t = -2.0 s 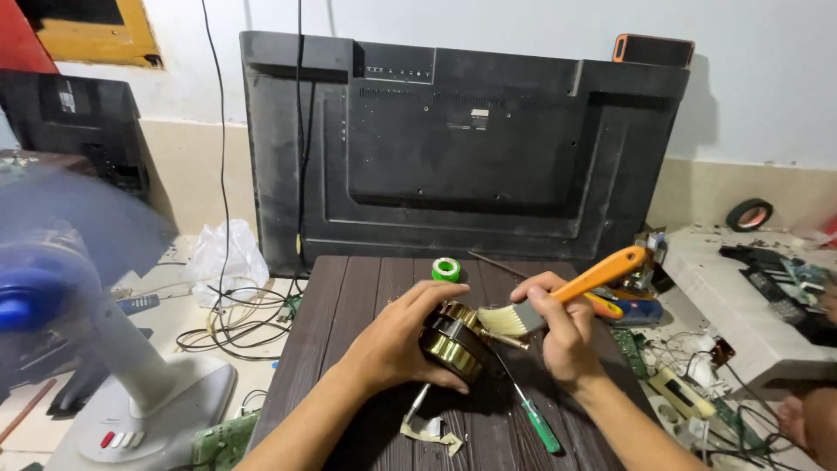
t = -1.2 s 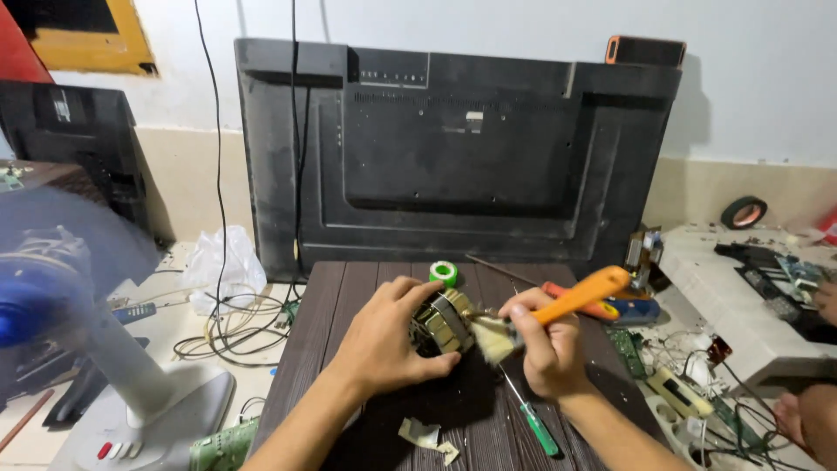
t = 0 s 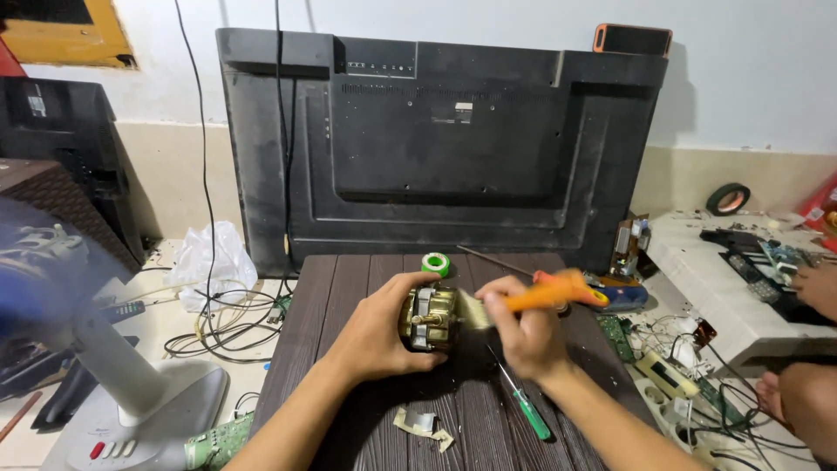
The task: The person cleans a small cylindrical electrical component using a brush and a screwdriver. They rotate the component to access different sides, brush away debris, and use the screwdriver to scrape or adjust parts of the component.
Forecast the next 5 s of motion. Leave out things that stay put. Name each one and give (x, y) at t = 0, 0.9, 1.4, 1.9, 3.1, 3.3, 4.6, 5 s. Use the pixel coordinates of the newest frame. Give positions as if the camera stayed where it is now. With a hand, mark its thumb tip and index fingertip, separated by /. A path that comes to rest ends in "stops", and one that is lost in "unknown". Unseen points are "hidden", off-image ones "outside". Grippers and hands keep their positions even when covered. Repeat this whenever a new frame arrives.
brass-colored electric fan motor: (429, 318) (424, 322) (420, 325) (417, 324) (419, 324) (413, 325) (407, 325) (415, 325)
orange-handled paintbrush: (521, 302) (531, 296) (524, 318) (517, 332) (491, 366) (501, 362) (474, 376) (519, 325)
left hand: (439, 361)/(440, 272) (430, 370)/(436, 284) (423, 366)/(435, 284) (423, 369)/(430, 275) (411, 364)/(427, 286) stops
right hand: (491, 291)/(478, 294) (501, 285)/(490, 284) (483, 309)/(472, 315) (480, 320)/(462, 324) (456, 356)/(449, 370) (465, 341)/(451, 339) (441, 358)/(429, 338) (486, 305)/(482, 293)

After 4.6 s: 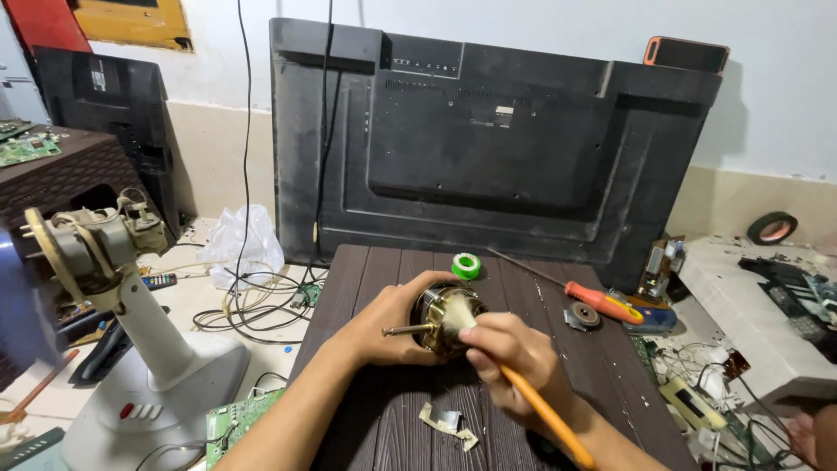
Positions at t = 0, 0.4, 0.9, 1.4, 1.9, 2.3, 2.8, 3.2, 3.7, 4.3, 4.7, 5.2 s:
brass-colored electric fan motor: (441, 321) (449, 321) (454, 321) (453, 323) (458, 327) (463, 331) (464, 327) (464, 325) (458, 324) (451, 308) (451, 304) (452, 301)
orange-handled paintbrush: (510, 377) (555, 332) (564, 332) (560, 328) (536, 328) (537, 324) (548, 329) (550, 348) (538, 335) (514, 330) (501, 363) (501, 363)
left hand: (444, 358)/(460, 282) (443, 361)/(461, 282) (452, 362)/(468, 285) (450, 357)/(468, 284) (451, 370)/(468, 282) (446, 375)/(471, 283) (447, 369)/(473, 289) (459, 373)/(475, 286) (471, 375)/(469, 279) (465, 352)/(444, 263) (466, 344)/(441, 257) (465, 349)/(425, 238)
right hand: (477, 355)/(467, 335) (523, 308)/(519, 296) (527, 313)/(528, 291) (521, 310)/(511, 290) (499, 321)/(488, 303) (504, 319)/(493, 308) (509, 317)/(494, 304) (513, 331)/(501, 314) (504, 322)/(490, 309) (511, 319)/(497, 307) (492, 367)/(481, 374) (454, 424)/(452, 411)

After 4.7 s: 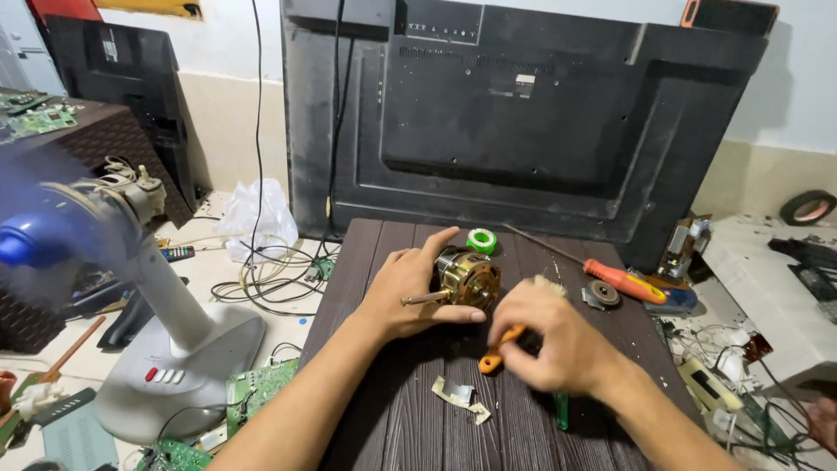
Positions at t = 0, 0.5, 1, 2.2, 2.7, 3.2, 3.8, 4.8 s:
brass-colored electric fan motor: (467, 280) (467, 276) (470, 286) (486, 295) (471, 289) stops
crumpled scrap of masking tape: (460, 396) (455, 388) (499, 294) (513, 273) (501, 276) (517, 268) (505, 278) (506, 281)
left hand: (482, 320)/(456, 232) (481, 326)/(441, 211) (488, 343)/(488, 244) (517, 312)/(511, 285) (500, 293)/(497, 289) (428, 255)/(443, 242) (503, 294)/(505, 280) (500, 292)/(500, 289)
right hand: (508, 344)/(497, 351) (468, 399)/(466, 386) (515, 294)/(506, 302) (521, 282)/(522, 284) (515, 283)/(514, 286) (529, 276)/(527, 277) (514, 293)/(517, 282) (518, 292)/(516, 293)

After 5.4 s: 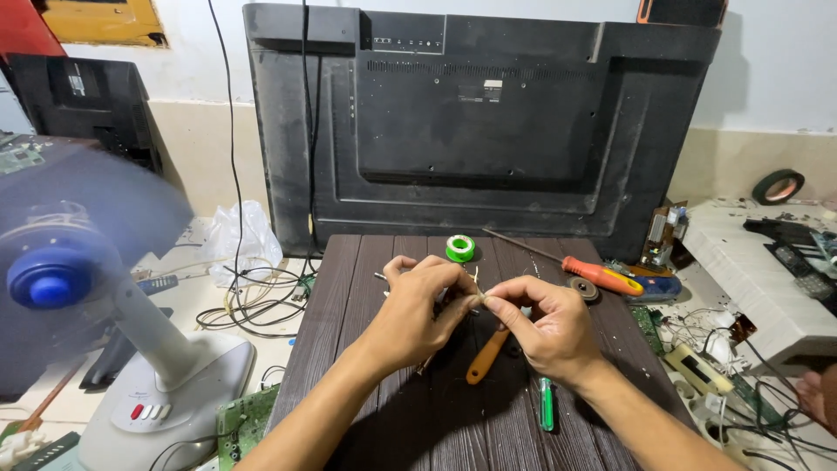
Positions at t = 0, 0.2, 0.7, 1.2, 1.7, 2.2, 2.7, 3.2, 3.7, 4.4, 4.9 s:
brass-colored electric fan motor: (446, 298) (446, 298) (446, 298) (446, 298) (446, 298) (441, 298) (436, 275) (431, 268) (436, 273) (446, 288) (434, 287)
green-handled screwdriver: (547, 392) (547, 392) (547, 392) (547, 392) (547, 392) (547, 392) (547, 392) (547, 392) (565, 398) (513, 304) (525, 296)
crumpled scrap of masking tape: (477, 289) (478, 290) (405, 227) hidden hidden hidden hidden hidden hidden hidden hidden
left hand: (472, 304)/(470, 300) (472, 305)/(471, 302) (397, 248)/(395, 246) unknown
right hand: (491, 300)/(488, 301) (491, 298)/(487, 301) (511, 284)/(505, 279) (519, 281)/(515, 286) (515, 302)/(517, 308) (518, 316)/(525, 314) (521, 322)/(523, 307) (539, 347)/(565, 351) (532, 353)/(558, 347) (503, 286)/(490, 275) (506, 288)/(498, 295)

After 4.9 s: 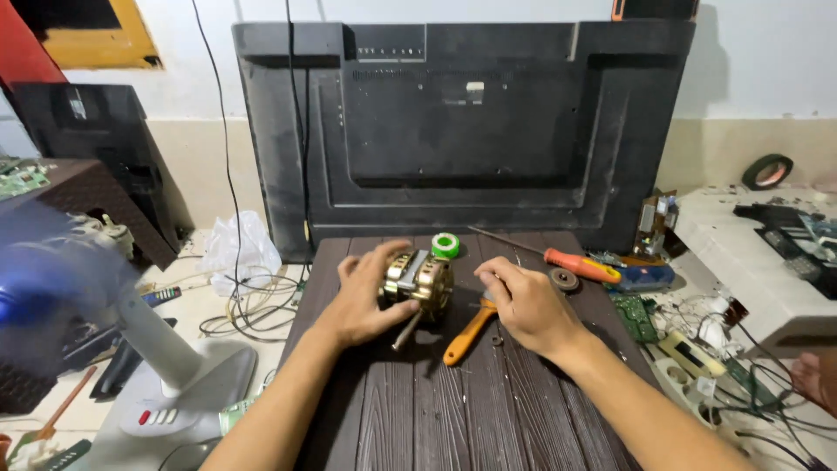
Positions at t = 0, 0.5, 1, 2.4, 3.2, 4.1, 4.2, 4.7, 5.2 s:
brass-colored electric fan motor: (417, 284) (422, 289) (424, 285) (435, 289) (428, 291) (424, 295) (423, 296) (420, 296) (407, 299)
green-handled screwdriver: (494, 285) (513, 284) (504, 270) (510, 276) (484, 300) (452, 303) (451, 301) (443, 300) (451, 313)
left hand: (426, 311)/(410, 247) (393, 298)/(389, 266) (444, 302)/(408, 251) (405, 290)/(429, 253) (430, 304)/(442, 252) (410, 268)/(431, 259) (409, 270)/(430, 260) (406, 273)/(427, 262) (388, 268)/(414, 250)
right hand: (486, 282)/(479, 289) (494, 285)/(502, 289) (504, 277)/(492, 265) (509, 281)/(497, 276) (485, 304)/(476, 301) (458, 313)/(465, 319) (456, 313)/(470, 330) (447, 309)/(483, 332) (461, 301)/(461, 289)

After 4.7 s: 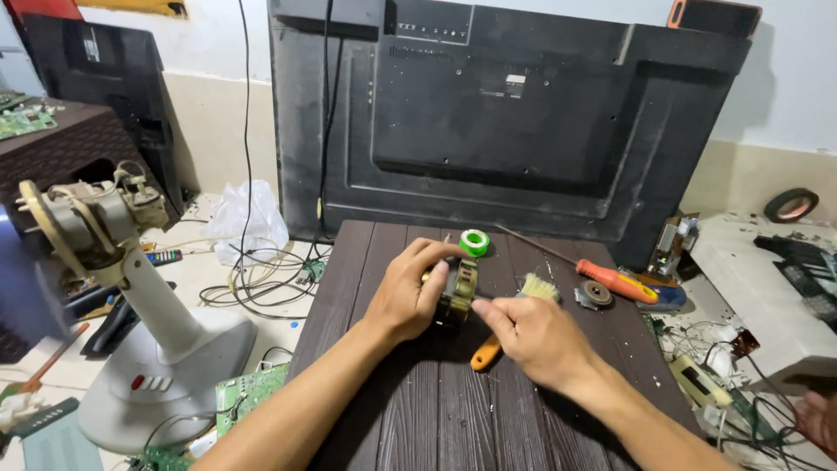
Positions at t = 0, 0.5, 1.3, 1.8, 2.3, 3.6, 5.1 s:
green-handled screwdriver: (483, 301) (497, 312) (504, 312) (499, 308) (512, 310) (514, 305) (527, 318)
left hand: (444, 268)/(465, 257) (427, 260)/(452, 244) (428, 260)/(448, 248) (428, 256)/(451, 242) (432, 256)/(450, 244) (431, 255)/(449, 244) (425, 257)/(427, 228)
right hand: (477, 309)/(514, 338) (494, 303)/(493, 290) (513, 291)/(497, 303) (506, 302)/(505, 326) (492, 307)/(503, 304) (514, 300)/(515, 296) (536, 325)/(526, 319)

